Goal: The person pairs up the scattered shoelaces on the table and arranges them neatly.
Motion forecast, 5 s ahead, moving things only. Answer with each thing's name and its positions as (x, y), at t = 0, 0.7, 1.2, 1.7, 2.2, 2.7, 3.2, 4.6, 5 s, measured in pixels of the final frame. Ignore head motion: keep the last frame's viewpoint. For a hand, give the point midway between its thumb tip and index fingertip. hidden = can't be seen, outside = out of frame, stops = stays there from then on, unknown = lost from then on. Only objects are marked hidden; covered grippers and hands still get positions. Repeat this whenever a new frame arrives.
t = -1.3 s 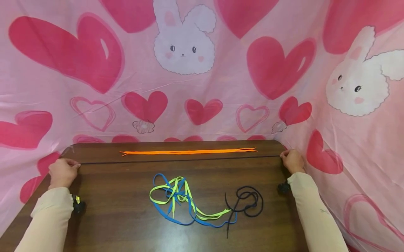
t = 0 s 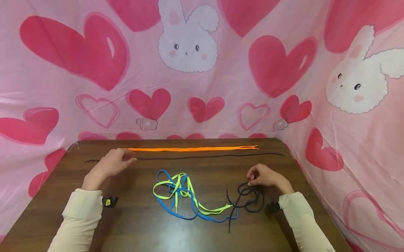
black shoelace: (249, 195) (228, 194) (209, 193) (201, 167) (205, 165) (208, 163) (210, 164) (209, 154) (204, 154)
left hand: (133, 159) (189, 174) (201, 184) (199, 173) (195, 167) (186, 167) (182, 169) (148, 159) (129, 159)

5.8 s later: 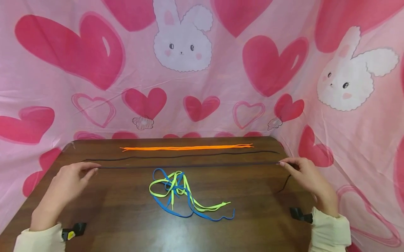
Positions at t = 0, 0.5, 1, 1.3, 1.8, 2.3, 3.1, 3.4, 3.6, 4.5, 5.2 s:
black shoelace: (189, 166) (181, 170) (185, 171) (186, 169) (182, 165) (182, 164) (182, 157) (182, 154) (182, 152) (180, 146) (178, 150)
left hand: (96, 170) (78, 181) (71, 181) (71, 176) (76, 170) (73, 172) (72, 169) (72, 168) (72, 168) (73, 165) (85, 155)
right hand: (281, 166) (283, 173) (287, 172) (287, 171) (288, 166) (286, 166) (285, 163) (283, 161) (282, 161) (279, 158) (277, 154)

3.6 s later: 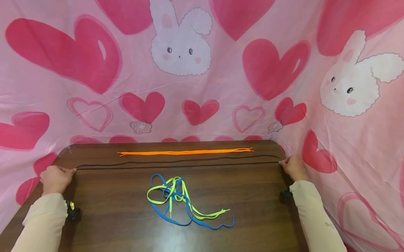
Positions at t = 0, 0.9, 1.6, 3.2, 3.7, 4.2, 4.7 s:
black shoelace: (179, 167) (177, 159) (175, 165) (171, 171) stops
neon green shoelace: (169, 193) (169, 193) (169, 193) (173, 190) (178, 178) (182, 172) (180, 169)
left hand: (68, 174) (69, 171) (81, 161) (171, 184) (176, 182) (178, 179) (165, 171)
right hand: (283, 166) (280, 162) (278, 159) (174, 202) (178, 190) (183, 180) (189, 178)

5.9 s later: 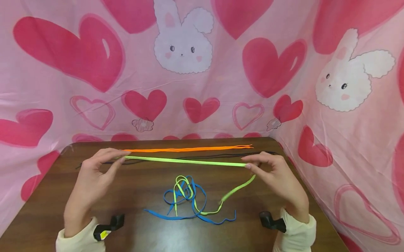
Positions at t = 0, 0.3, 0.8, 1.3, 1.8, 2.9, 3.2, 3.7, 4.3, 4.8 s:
neon green shoelace: (184, 161) (185, 165) (181, 174) (184, 172) (187, 168) (189, 166) stops
left hand: (124, 159) (110, 163) (97, 172) (105, 177) (113, 174) (117, 174) (117, 171) (166, 175) (180, 185) (180, 185)
right hand: (245, 166) (256, 172) (264, 178) (263, 174) (260, 165) (260, 164) (260, 163) (225, 165) (185, 187) (184, 190)

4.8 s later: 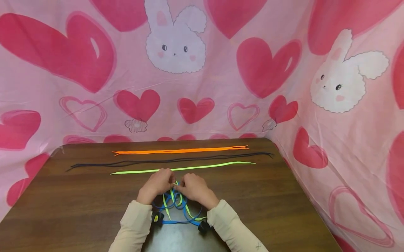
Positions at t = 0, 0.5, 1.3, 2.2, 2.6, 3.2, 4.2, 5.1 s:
neon green shoelace: (177, 189) (178, 181) (184, 163) (185, 152) (194, 156) (187, 173) (182, 175) (181, 176)
left hand: (174, 187) (174, 174) (160, 150) (124, 137) (121, 150) (104, 173) (98, 180) (98, 185)
right hand: (178, 192) (175, 196) (199, 184) (245, 166) (266, 162) (268, 170) (263, 173) (259, 170)

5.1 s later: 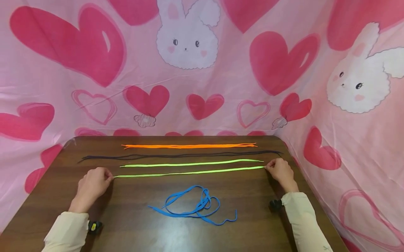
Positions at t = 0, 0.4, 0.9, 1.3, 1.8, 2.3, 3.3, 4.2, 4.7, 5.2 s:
neon green shoelace: (189, 173) (190, 169) (191, 166) stops
blue shoelace: (203, 204) (203, 204) (203, 204) (203, 204) (203, 204) (200, 204) (187, 192) (191, 185) stops
left hand: (109, 181) (110, 177) (113, 171) (114, 169) (151, 161) (181, 168) (188, 177) (190, 186) (183, 182) (172, 183)
right hand: (268, 169) (267, 168) (268, 166) (268, 165) (237, 163) (202, 190) (193, 198) (190, 187) (194, 186) (207, 190)

